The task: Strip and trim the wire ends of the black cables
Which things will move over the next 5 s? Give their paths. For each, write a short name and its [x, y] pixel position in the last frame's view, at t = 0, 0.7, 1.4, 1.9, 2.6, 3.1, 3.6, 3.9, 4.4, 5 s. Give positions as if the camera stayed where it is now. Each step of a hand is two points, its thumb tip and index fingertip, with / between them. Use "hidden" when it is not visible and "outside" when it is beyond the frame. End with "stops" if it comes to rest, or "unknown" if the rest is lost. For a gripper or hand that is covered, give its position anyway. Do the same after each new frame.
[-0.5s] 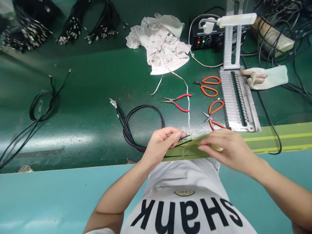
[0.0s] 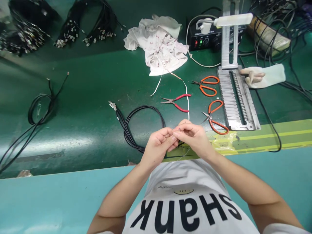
large orange-handled scissors: [214, 117] [211, 121] [200, 149] [193, 146] [195, 146] [202, 147] [196, 146] [196, 145] [196, 145] [206, 143]
left hand: [178, 136]/[176, 139] [178, 132]/[185, 133] [176, 132]/[178, 135] [176, 134]/[177, 138] [177, 135]/[178, 139] [176, 134]/[180, 136] [176, 135]/[177, 133] [176, 136]/[177, 134] [176, 136]/[177, 134] [177, 136]/[174, 136]
right hand: [173, 133]/[173, 134] [219, 124]/[211, 117] [206, 150]/[188, 165] [199, 138]/[189, 163] [193, 141]/[194, 162] [202, 139]/[196, 168] [193, 140]/[193, 164] [193, 138]/[193, 161] [192, 139]/[195, 161] [210, 132]/[206, 161]

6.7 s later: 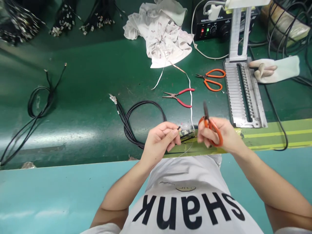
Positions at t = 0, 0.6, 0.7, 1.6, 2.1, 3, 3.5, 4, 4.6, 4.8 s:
bundle of black cables: [139, 125] [140, 127] [141, 126] [139, 126] [138, 125] [140, 126] [140, 124] [135, 125] [130, 128] [132, 127]
large orange-handled scissors: [209, 127] [207, 131] [208, 130] [220, 114] [225, 112] stops
long thin white strip: [190, 81] [190, 81] [190, 81] [190, 81] [190, 81] [190, 81] [190, 79] [195, 97] [190, 89] [187, 78]
left hand: [179, 130]/[179, 131] [190, 135]/[193, 139] [189, 135]/[192, 143] [184, 134]/[187, 135] [183, 134]/[183, 137] [185, 133]/[182, 139] [177, 130]/[178, 133] [174, 131]/[175, 135] [173, 133]/[174, 138] [176, 133]/[177, 137]
right hand: [197, 131]/[201, 137] [191, 138]/[195, 136] [192, 138]/[196, 135] [214, 117]/[212, 108] [181, 128]/[180, 125] [178, 131]/[179, 132] [199, 140]/[198, 144] [238, 107]/[236, 108] [198, 80]/[193, 82] [195, 73]/[189, 74]

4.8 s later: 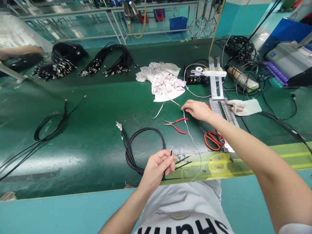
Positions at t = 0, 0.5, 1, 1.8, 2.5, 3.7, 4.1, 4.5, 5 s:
bundle of black cables: [140, 151] [137, 154] [140, 151] [143, 148] [145, 149] [146, 149] stops
long thin white strip: [183, 110] [185, 120] [189, 129] [187, 131] [193, 134] [193, 136] stops
left hand: [174, 156]/[175, 160] [173, 159]/[174, 163] [185, 155]/[187, 149] [170, 147]/[176, 148] [176, 152]/[177, 163] [177, 149]/[180, 145] [177, 149]/[180, 154] [174, 148]/[183, 149] [179, 156]/[180, 148]
right hand: [188, 109]/[184, 109] [170, 103]/[171, 103] [188, 147]/[189, 148] [179, 160]/[178, 160] [187, 157]/[184, 156] [194, 152]/[190, 153] [192, 153]/[190, 154] [192, 154]/[190, 154] [184, 155]/[182, 157]

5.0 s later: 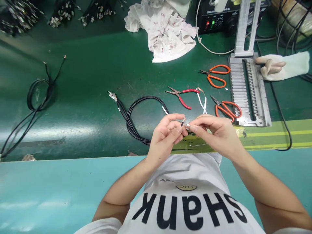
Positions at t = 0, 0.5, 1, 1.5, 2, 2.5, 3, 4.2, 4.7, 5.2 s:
bundle of black cables: [141, 120] [143, 120] [145, 120] stops
left hand: [184, 128]/[185, 118] [184, 129]/[186, 121] [186, 131]/[187, 121] [185, 132]/[186, 119] [183, 131]/[189, 124] [183, 127]/[179, 123] [183, 125]/[179, 122] [181, 124]/[177, 122] [177, 121]/[176, 129] [180, 124]/[177, 129]
right hand: [191, 127]/[188, 130] [190, 125]/[188, 129] [190, 125]/[188, 128] [192, 125]/[189, 130] [189, 124]/[186, 128] [187, 125]/[184, 128] [186, 123]/[185, 129] [185, 124]/[183, 125] [179, 120]/[179, 123] [181, 120]/[180, 123]

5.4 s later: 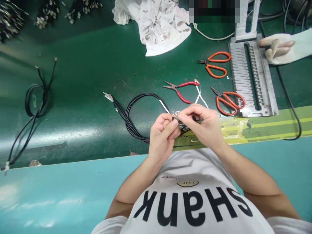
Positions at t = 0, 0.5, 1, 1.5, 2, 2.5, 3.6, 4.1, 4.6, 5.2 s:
large orange-handled scissors: [228, 101] [228, 101] [228, 101] [228, 101] [228, 101] [228, 101] [228, 101] [228, 101] [229, 100] [225, 110]
long thin white strip: [199, 93] [198, 91] [197, 89] [196, 87] [195, 85] [196, 85] [196, 86] [198, 53] [208, 61] [208, 61]
left hand: [178, 120]/[173, 121] [178, 119]/[174, 127] [178, 119]/[179, 126] [178, 119]/[175, 126] [177, 121]/[181, 130] [180, 123]/[177, 127] [179, 121]/[182, 127] [196, 134]/[201, 133] [193, 119]/[198, 120] [197, 126]/[195, 126]
right hand: [181, 117]/[179, 119] [177, 115]/[178, 118] [178, 116]/[179, 117] [176, 117]/[178, 118] [178, 120]/[179, 121] [179, 121]/[178, 121] [180, 119]/[180, 122] outside [231, 103]/[233, 95] [206, 125]/[213, 117]

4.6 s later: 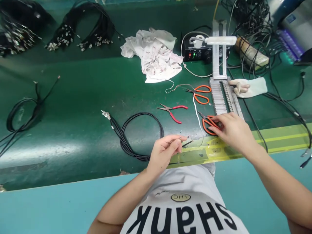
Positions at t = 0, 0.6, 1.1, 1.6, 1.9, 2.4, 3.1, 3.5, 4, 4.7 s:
bundle of black cables: [136, 136] [139, 137] [141, 138] [142, 137] [143, 137] [141, 139] stops
large orange-handled scissors: [210, 124] [204, 134] [201, 134] [201, 148] [194, 151] [195, 150] [196, 151] [191, 149] stops
left hand: [182, 140]/[186, 140] [185, 146]/[183, 145] [183, 146]/[183, 147] [180, 141]/[181, 141] [180, 141]/[181, 140] [181, 142]/[180, 144] [175, 139]/[177, 142] [176, 140]/[179, 144] [175, 140]/[179, 144] [175, 140]/[173, 143]
right hand: [212, 126]/[213, 120] [191, 145]/[197, 138] [187, 144]/[195, 138] [190, 157]/[197, 150] [187, 162]/[198, 155] [189, 160]/[193, 156] [187, 161]/[197, 156] [182, 158]/[191, 155] [183, 158]/[195, 152] [181, 158]/[189, 154]

